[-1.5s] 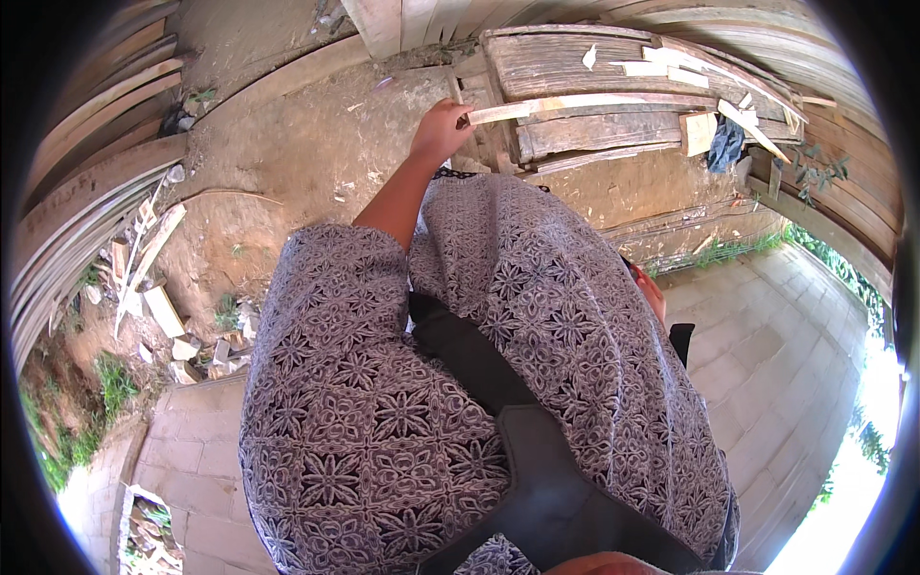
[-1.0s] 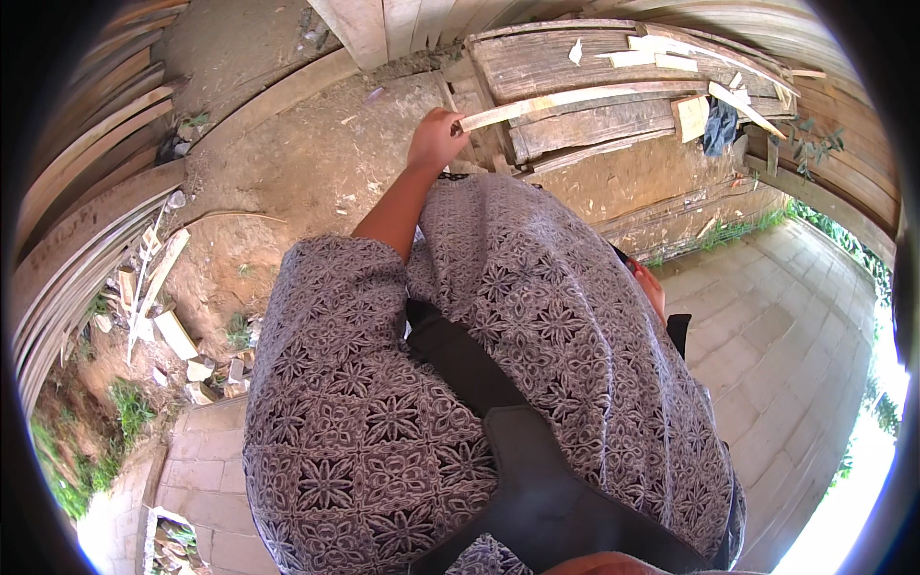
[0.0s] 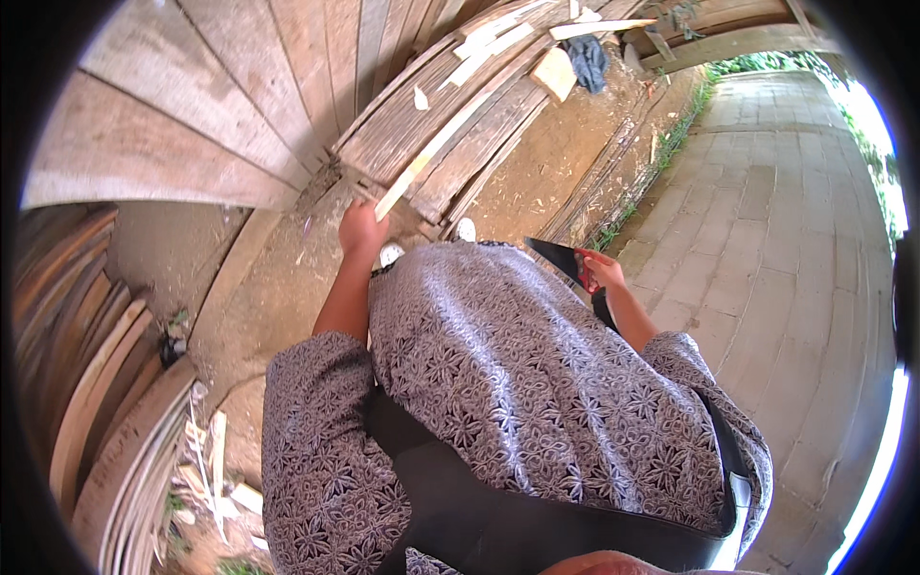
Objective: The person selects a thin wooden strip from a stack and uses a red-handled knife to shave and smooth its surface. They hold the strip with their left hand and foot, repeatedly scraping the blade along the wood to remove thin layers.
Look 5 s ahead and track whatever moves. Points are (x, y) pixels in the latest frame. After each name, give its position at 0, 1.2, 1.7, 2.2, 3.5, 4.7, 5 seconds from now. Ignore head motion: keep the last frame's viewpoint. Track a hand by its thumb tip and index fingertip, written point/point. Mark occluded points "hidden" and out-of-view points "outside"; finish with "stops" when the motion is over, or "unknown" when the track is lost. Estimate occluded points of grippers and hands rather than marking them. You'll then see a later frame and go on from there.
long thin pale wooden strip: (448, 129) (449, 122) (350, 149) (350, 149) (371, 143) (356, 149) (360, 147)
red-handled hand saw: (568, 260) (586, 250) (558, 264) hidden (664, 285) (333, 240) (334, 235)
left hand: (385, 216)/(374, 211) (367, 218)/(352, 214) (311, 258)/(282, 238) (416, 366)/(407, 355) (332, 219)/(323, 214) (324, 233)/(303, 237) (323, 234)/(304, 236)
right hand: (586, 259)/(584, 251) (594, 253)/(594, 244) (558, 266)/(555, 257) (555, 279)/(556, 275) (672, 276)/(667, 286) (365, 277)/(353, 267) (368, 271)/(357, 260)

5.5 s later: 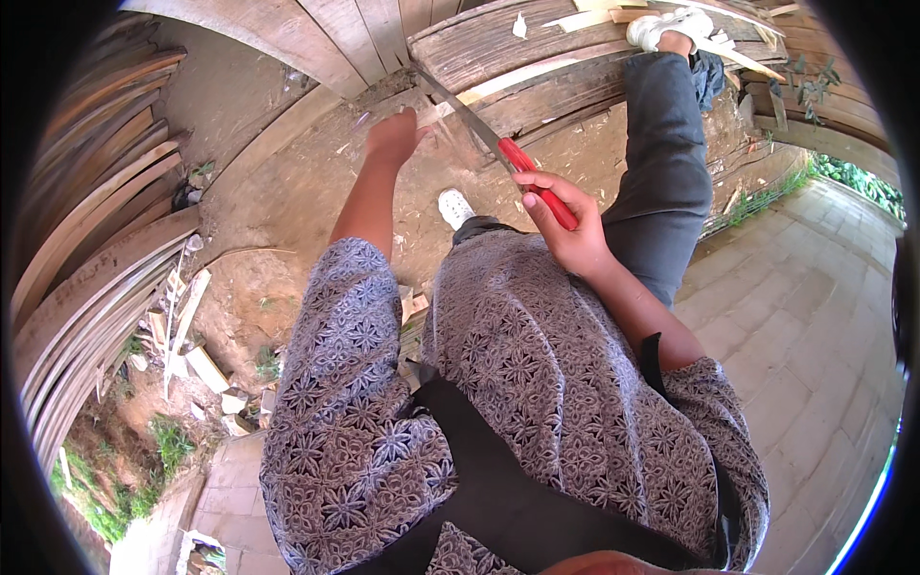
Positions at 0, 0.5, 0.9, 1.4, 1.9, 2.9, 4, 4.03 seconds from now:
long thin pale wooden strip: (525, 72) (536, 82) (535, 86) (526, 82) (548, 77) (541, 80) (547, 84) (548, 84)
red-handled hand saw: (499, 145) (482, 158) (485, 164) (509, 196) (495, 130) (541, 158) (530, 185) (527, 184)
left hand: (430, 128)/(408, 121) (430, 146)/(406, 143) (434, 148)/(412, 144) (433, 139)/(408, 135) (443, 136)/(416, 131) (443, 138)/(413, 134) (453, 141)/(423, 139) (454, 141)/(424, 139)
right hand: (527, 198)/(516, 179) (502, 210)/(492, 191) (509, 222)/(498, 201) (548, 268)/(536, 246) (515, 171)/(506, 158) (576, 219)/(564, 200) (571, 257)/(558, 233) (566, 258)/(552, 232)

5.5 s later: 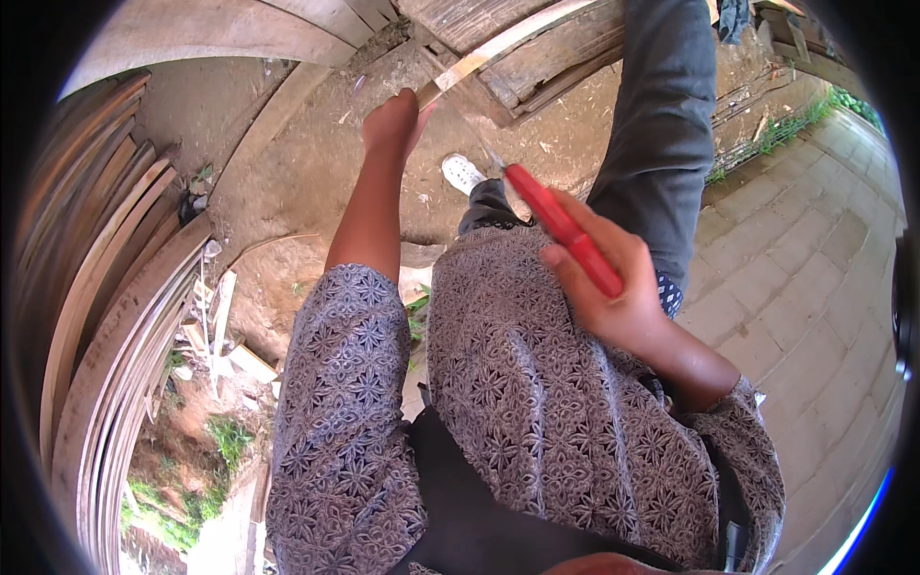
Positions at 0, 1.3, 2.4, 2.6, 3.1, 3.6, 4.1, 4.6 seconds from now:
red-handled hand saw: (506, 167) (455, 74) (465, 94) (554, 180) (499, 127) (444, 74) (541, 171) (461, 100)
right hand: (561, 249)/(562, 195) (474, 109)/(476, 81) (503, 144)/(503, 111) (607, 254)/(607, 201) (542, 180)/(543, 139) (466, 104)/(464, 74) (578, 223)/(578, 175) (486, 148)/(494, 112)

